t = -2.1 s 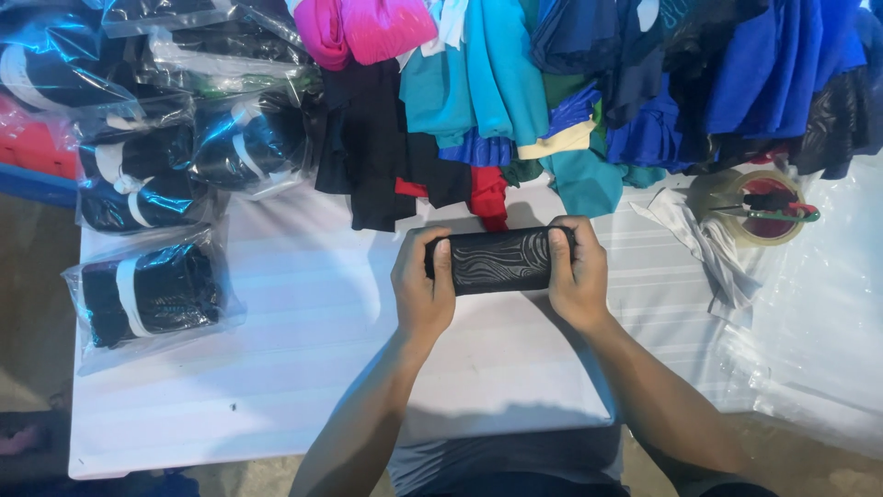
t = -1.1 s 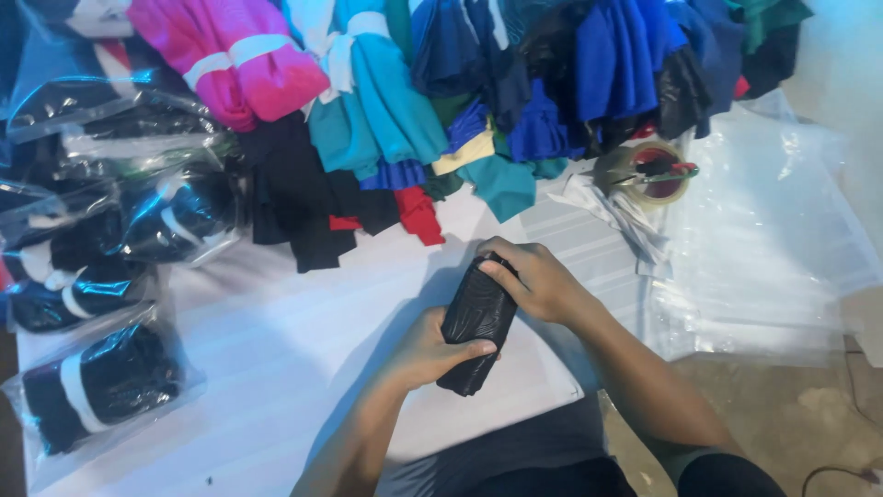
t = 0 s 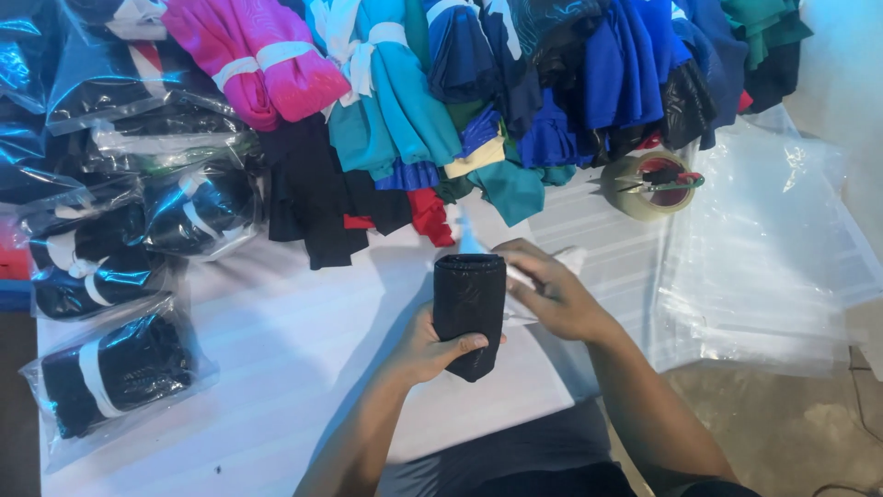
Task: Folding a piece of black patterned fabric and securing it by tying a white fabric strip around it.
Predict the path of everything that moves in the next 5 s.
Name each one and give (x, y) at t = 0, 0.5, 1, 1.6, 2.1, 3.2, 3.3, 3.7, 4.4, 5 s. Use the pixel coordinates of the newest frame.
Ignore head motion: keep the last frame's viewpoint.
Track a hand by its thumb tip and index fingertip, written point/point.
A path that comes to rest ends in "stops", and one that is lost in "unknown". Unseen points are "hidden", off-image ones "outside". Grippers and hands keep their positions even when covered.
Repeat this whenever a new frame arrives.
folded black patterned fabric: (469, 312) (457, 301) (400, 297) (378, 337) stops
white fabric strip: (521, 283) (502, 293) (517, 292) (497, 276) (526, 326) (473, 304) (467, 319) (512, 344) (479, 336) (380, 328)
left hand: (499, 340)/(500, 323) (475, 319)/(474, 301) (428, 304)/(398, 269) (402, 345)/(328, 312) (469, 328)/(498, 334) (396, 354)/(403, 346) (384, 353)/(394, 347) (359, 376)/(379, 326) (346, 371)/(348, 372) (238, 372)/(269, 352)
right hand: (499, 272)/(479, 263) (481, 314)/(467, 250) (546, 304)/(530, 299) (537, 289)/(508, 281) (542, 353)/(535, 325) (551, 278)/(528, 249) (529, 298)/(533, 290) (703, 301)/(679, 341) (598, 298)/(612, 332) (481, 279)/(498, 313)

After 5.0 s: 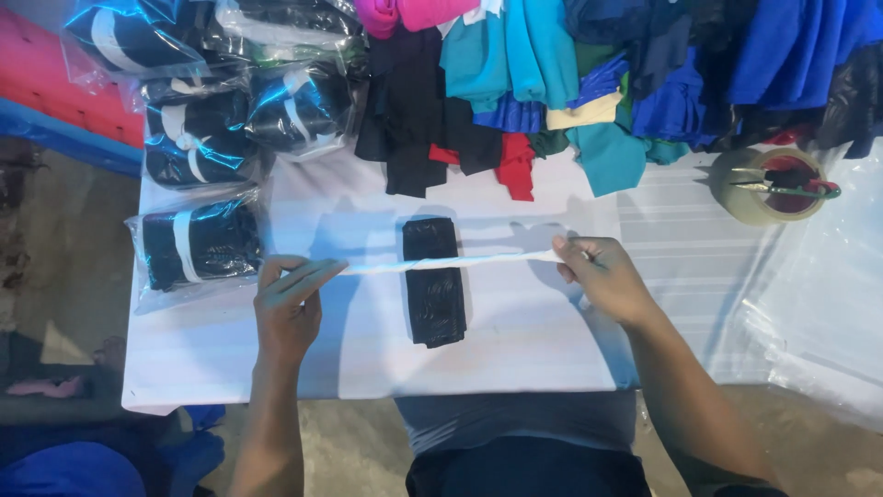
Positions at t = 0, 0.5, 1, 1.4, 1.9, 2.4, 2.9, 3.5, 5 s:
folded black patterned fabric: (435, 280) (435, 280) (435, 280) (435, 280) (431, 277) (484, 239) (481, 258) (515, 284) (517, 260)
white fabric strip: (444, 262) (424, 271) (427, 271) (435, 270) (434, 265) (481, 304) (518, 290) (551, 303) (526, 244)
left hand: (310, 267)/(343, 255) (324, 286)/(335, 291) (362, 280)/(346, 279) (401, 304)/(413, 277) (409, 289)/(419, 271) (478, 209)/(464, 223) (469, 232)/(461, 227) (507, 292)/(471, 262) (507, 246)/(520, 236)
right hand: (556, 239)/(564, 278) (500, 263)/(506, 264) (480, 287)/(472, 278) (471, 291)/(470, 280) (451, 293)/(472, 288) (483, 285)/(512, 275) (538, 309)/(530, 290) (562, 324)/(556, 311) (533, 244)/(541, 267)

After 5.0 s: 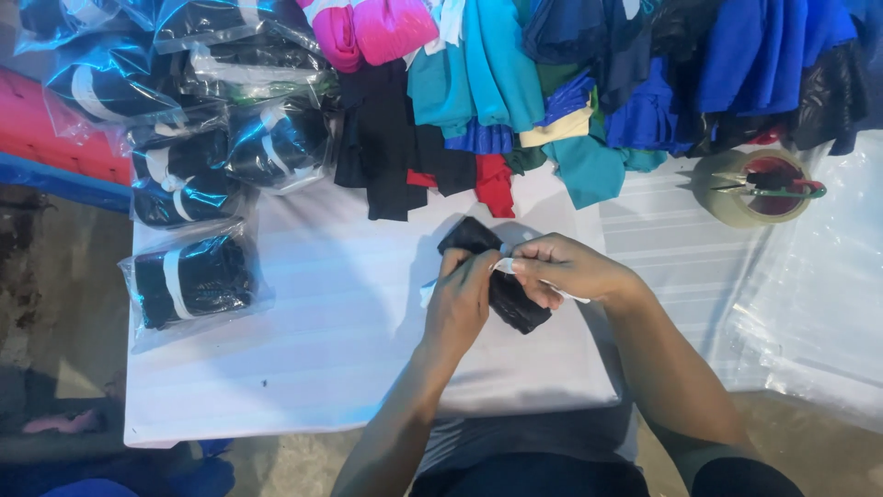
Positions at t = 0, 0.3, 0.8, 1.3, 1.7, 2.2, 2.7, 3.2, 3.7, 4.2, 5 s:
folded black patterned fabric: (499, 280) (507, 264) (503, 259) (501, 260) (500, 263) (499, 260) (500, 259) (500, 255) (492, 268) stops
white fabric strip: (505, 265) (510, 239) (495, 233) (496, 236) (499, 243) (493, 244) (501, 238) (496, 240) (491, 256) (491, 255) (487, 245)
left hand: (488, 268)/(499, 257) (491, 249)/(502, 239) (487, 245)/(489, 227) (481, 240)/(486, 222) (487, 243)/(494, 236) (488, 243)/(495, 246) (493, 242)/(497, 239) (492, 242)/(492, 239) (488, 275)/(460, 266) (461, 251)/(446, 265) (446, 265)/(478, 243)
right hand: (512, 265)/(522, 287) (528, 242)/(523, 257) (504, 228)/(496, 221) (508, 241)/(510, 225) (508, 256)/(502, 244) (504, 237)/(497, 238) (518, 228)/(540, 250) (518, 242)/(554, 260) (500, 241)/(526, 263) (514, 236)/(535, 259) (509, 248)/(484, 213)

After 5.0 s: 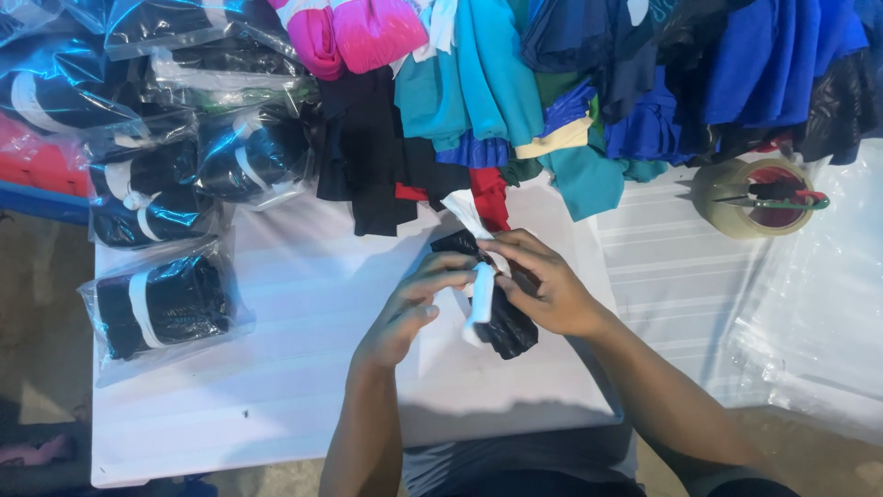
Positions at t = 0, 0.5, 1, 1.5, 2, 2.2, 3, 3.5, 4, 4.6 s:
white fabric strip: (483, 273) (499, 262) (500, 263) (484, 264) (480, 252) (475, 247) (494, 267) (482, 268) (484, 274) (480, 279)
left hand: (439, 299)/(473, 271) (483, 278)/(477, 239) (488, 280)/(479, 258) (478, 274)/(475, 273) (447, 260)/(449, 229) (459, 260)/(462, 236) (485, 276)/(473, 253) (482, 270)/(464, 263) (478, 278)/(478, 271) (443, 274)/(453, 275)
right hand: (505, 274)/(478, 238) (491, 263)/(483, 270) (503, 253)/(517, 257) (491, 274)/(486, 259) (519, 260)/(516, 258) (516, 254)/(499, 244) (494, 270)/(508, 252) (491, 279)/(474, 252) (501, 265)/(498, 252) (510, 291)/(511, 290)

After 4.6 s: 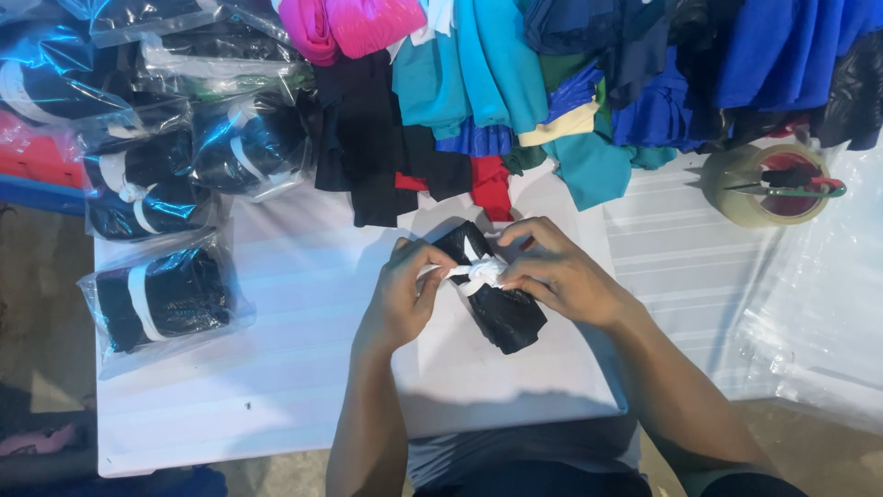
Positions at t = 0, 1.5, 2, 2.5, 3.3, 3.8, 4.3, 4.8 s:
folded black patterned fabric: (490, 290) (490, 319) (488, 320) (482, 321) (494, 322) (490, 320) stops
white fabric strip: (481, 273) (488, 311) (474, 303) (472, 312) (475, 310) (482, 302) stops
left hand: (443, 268)/(453, 269) (481, 304)/(494, 303) (456, 306)/(464, 286) (452, 312)/(455, 309) (465, 324)/(466, 308) (458, 310)/(474, 303) (429, 305)/(442, 306) (456, 328)/(449, 322)
right hand: (512, 284)/(513, 284) (488, 285)/(484, 290) (484, 312)/(487, 293) (471, 314)/(468, 306) (487, 316)/(494, 309) (497, 312)/(504, 317) (502, 307)/(509, 317) (500, 320)/(500, 280)

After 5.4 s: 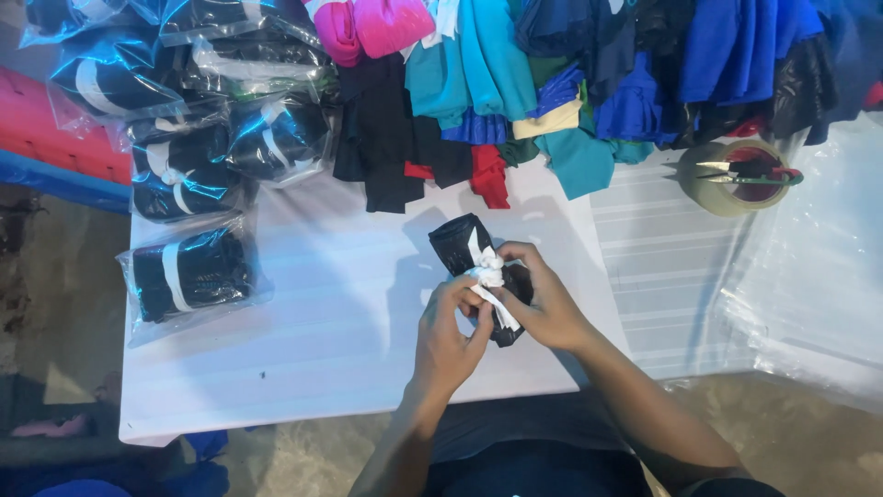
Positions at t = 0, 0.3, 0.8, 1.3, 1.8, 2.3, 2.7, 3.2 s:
folded black patterned fabric: (481, 277) (490, 278) (491, 270) (494, 277) (507, 296) (502, 237) (492, 244) (486, 253)
white fabric strip: (487, 275) (484, 271) (489, 270) (493, 277) (501, 298) (512, 254) (497, 269) (494, 273)
left hand: (485, 302)/(477, 283) (498, 299)/(501, 304) (467, 296)/(482, 253) (489, 295)/(489, 248) (489, 278)/(483, 262) (501, 219)/(480, 192) (469, 218)/(481, 229) (450, 216)/(467, 219)
right hand: (493, 286)/(497, 256) (489, 305)/(504, 257) (517, 283)/(509, 281) (518, 306)/(501, 263) (534, 276)/(545, 258) (528, 207)/(519, 210) (512, 219)/(493, 232) (495, 235)/(481, 236)

